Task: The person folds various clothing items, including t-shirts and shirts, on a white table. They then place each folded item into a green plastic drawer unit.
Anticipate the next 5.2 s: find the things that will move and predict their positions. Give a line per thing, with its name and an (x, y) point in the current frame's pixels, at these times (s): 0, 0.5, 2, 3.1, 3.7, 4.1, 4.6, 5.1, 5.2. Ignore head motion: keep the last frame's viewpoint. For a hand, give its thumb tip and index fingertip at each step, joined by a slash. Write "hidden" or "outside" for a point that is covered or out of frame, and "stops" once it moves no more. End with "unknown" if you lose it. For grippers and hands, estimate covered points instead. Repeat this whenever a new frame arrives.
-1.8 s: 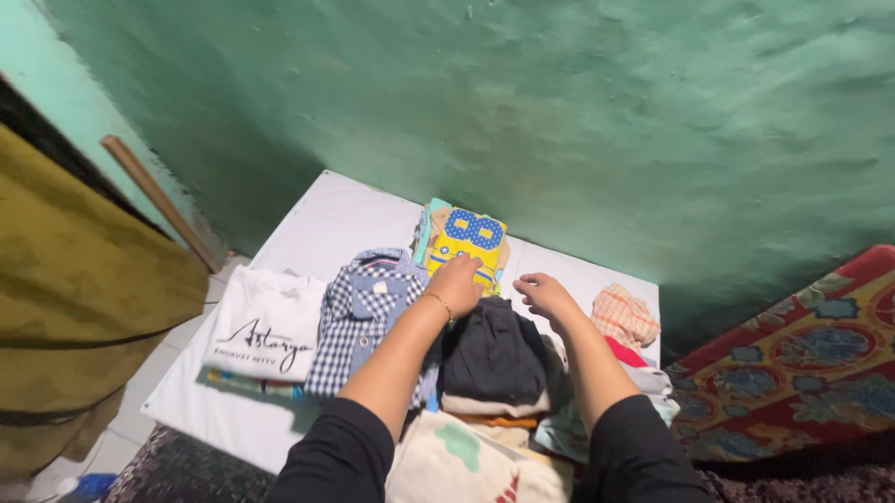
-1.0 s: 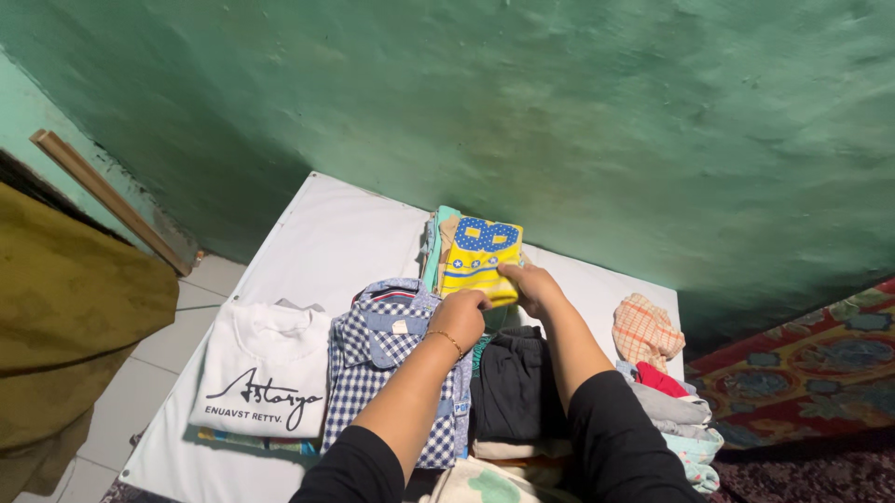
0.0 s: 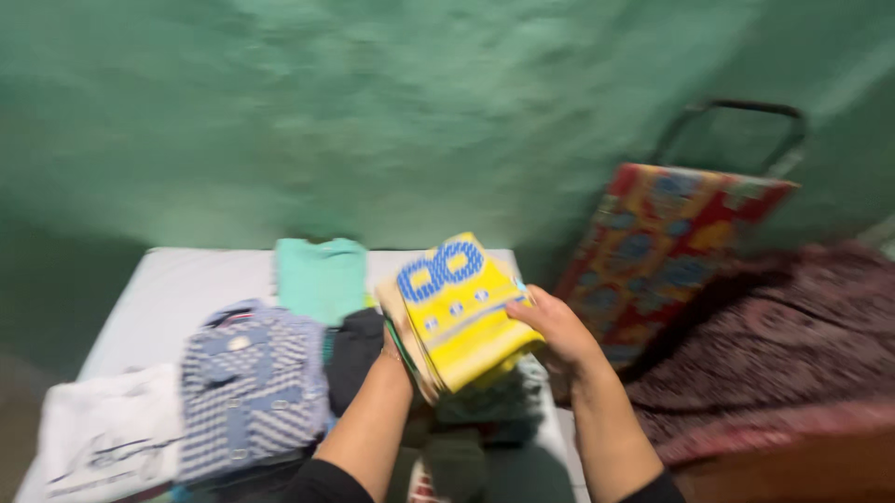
folded clothes stack with yellow number 8 shirt on top: (456, 310) outside outside hidden hidden hidden hidden hidden hidden
left hand: (402, 275)/(448, 264) (746, 425)/(825, 473) outside outside (428, 358)/(419, 327) (318, 294)/(318, 278) (305, 314)/(312, 303) (298, 319)/(308, 306) (298, 318)/(305, 304)
right hand: (512, 304)/(502, 299) outside outside outside/(667, 492) (454, 334)/(440, 313) (361, 296)/(366, 289) (348, 308)/(371, 313) (344, 277)/(352, 287) (342, 277)/(352, 287)

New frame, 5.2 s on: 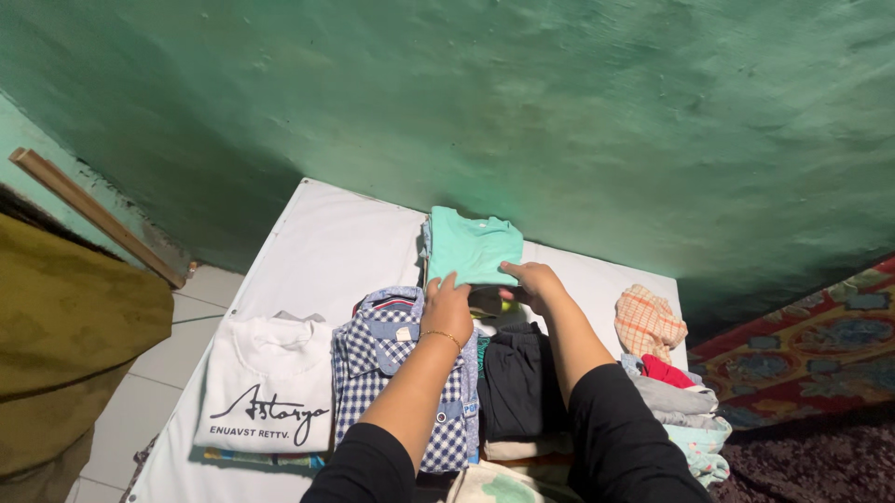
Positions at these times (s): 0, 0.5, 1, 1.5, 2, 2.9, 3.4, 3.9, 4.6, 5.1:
folded clothes stack with mint green shirt on top: (473, 250) (467, 252) (488, 240) (710, 455) outside outside outside hidden hidden hidden
left hand: (460, 306)/(469, 291) (455, 307)/(462, 284) (508, 306)/(513, 298) (666, 382)/(729, 400) outside outside outside outside outside (554, 365)/(538, 318)
right hand: (502, 264)/(506, 276) (493, 271)/(497, 303) (520, 230)/(520, 223) outside/(814, 488) outside outside outside outside outside (588, 333)/(575, 307)

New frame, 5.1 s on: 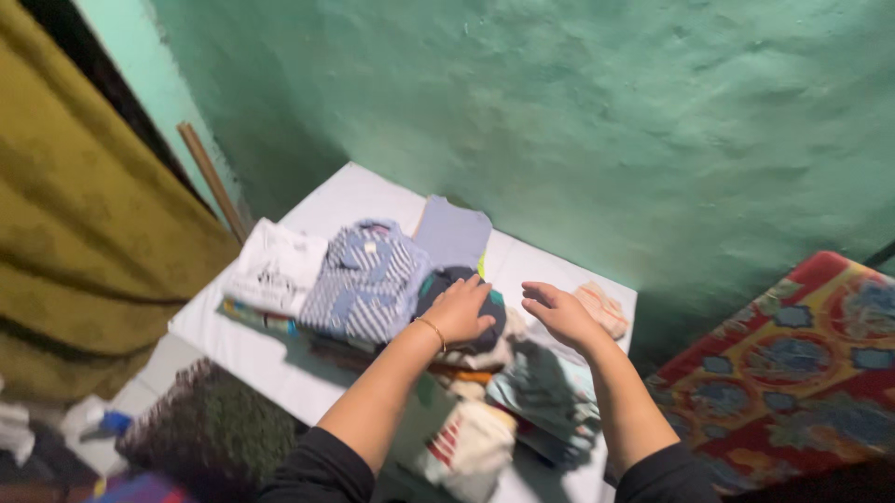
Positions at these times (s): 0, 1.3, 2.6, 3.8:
folded clothes stack with lavender shirt on top: (452, 235) (438, 219) outside hidden
left hand: (491, 323)/(488, 287) (427, 262)/(433, 264) outside outside
right hand: (525, 305)/(523, 288) (462, 242)/(460, 246) outside unknown

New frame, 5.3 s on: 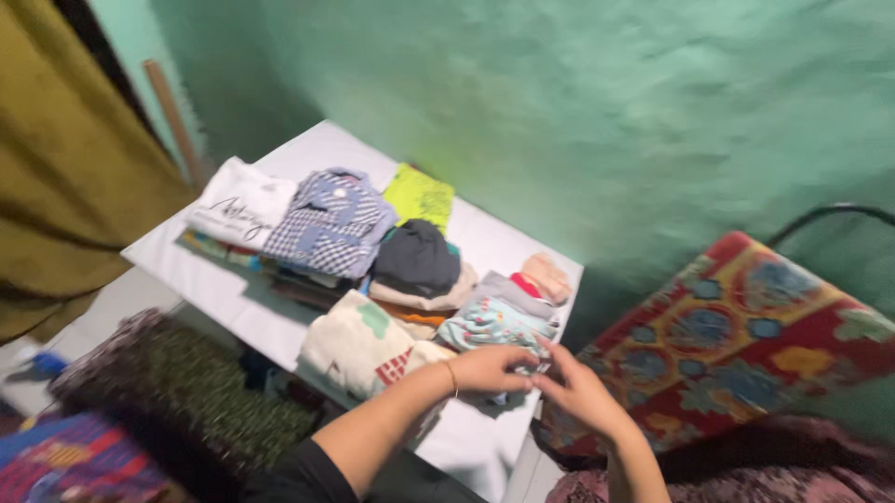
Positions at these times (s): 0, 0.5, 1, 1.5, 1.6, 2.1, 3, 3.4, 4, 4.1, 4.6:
folded clothes stack with neon lime shirt on top: (418, 197) (418, 197) (422, 211) (425, 210) (429, 204) (478, 184) outside outside outside outside outside
left hand: (529, 388)/(535, 363) (447, 221)/(447, 203) (405, 210)/(399, 216) (415, 221)/(414, 230) (415, 215)/(416, 222) (452, 171)/(477, 177) outside outside outside outside outside
right hand: (534, 381)/(536, 340) (461, 235)/(466, 220) (443, 237)/(461, 240) (439, 226)/(439, 231) (447, 220)/(448, 221) (500, 197)/(506, 190) outside outside outside outside outside

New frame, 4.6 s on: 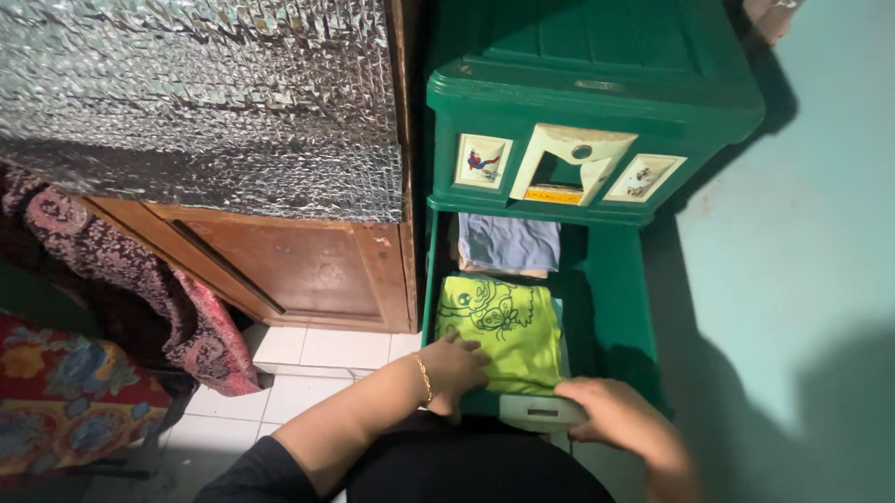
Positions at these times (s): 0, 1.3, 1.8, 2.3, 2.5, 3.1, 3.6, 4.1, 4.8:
green plastic drawer: (545, 321) (543, 244) stops
green plastic drawer: hidden (513, 283) (518, 317) (526, 337) (525, 342) (506, 343) stops
left hand: (452, 420)/(484, 383) (486, 332)/(486, 297) (468, 350)/(464, 344) (462, 418)/(474, 406) (465, 427)/(472, 420) (404, 476)/(407, 449) outside outside unknown
right hand: (573, 430)/(556, 391) (516, 311)/(514, 278) (530, 367)/(532, 345) (552, 428)/(553, 416) (548, 444)/(548, 428) (481, 438)/(469, 403) outside outside outside

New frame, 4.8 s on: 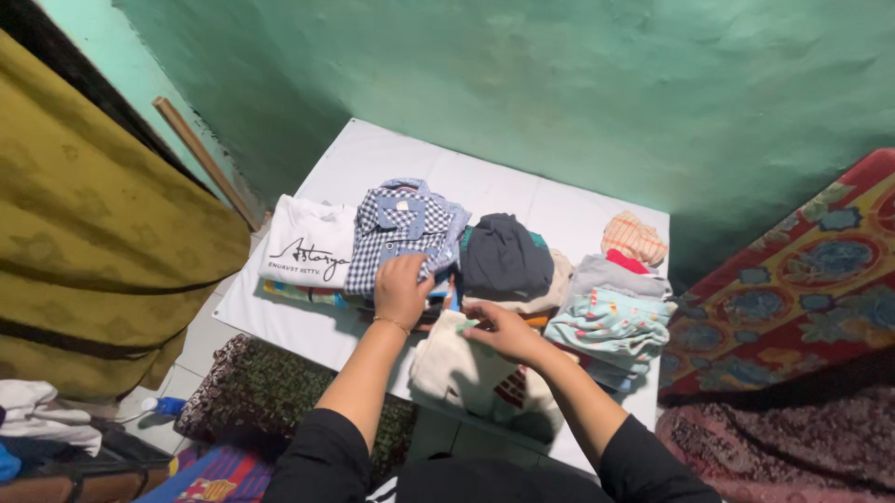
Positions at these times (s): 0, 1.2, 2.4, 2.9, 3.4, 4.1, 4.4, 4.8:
folded blue checkered shirt: (403, 238) (683, 412) outside outside outside hidden hidden hidden
left hand: (431, 275)/(425, 254) (593, 310)/(640, 325) outside outside outside (609, 477)/(611, 450) (505, 376)/(499, 355) (439, 312)/(430, 293)
right hand: (466, 328)/(465, 306) outside/(726, 437) outside outside outside outside/(702, 479) (597, 416)/(587, 378) (480, 317)/(473, 295)

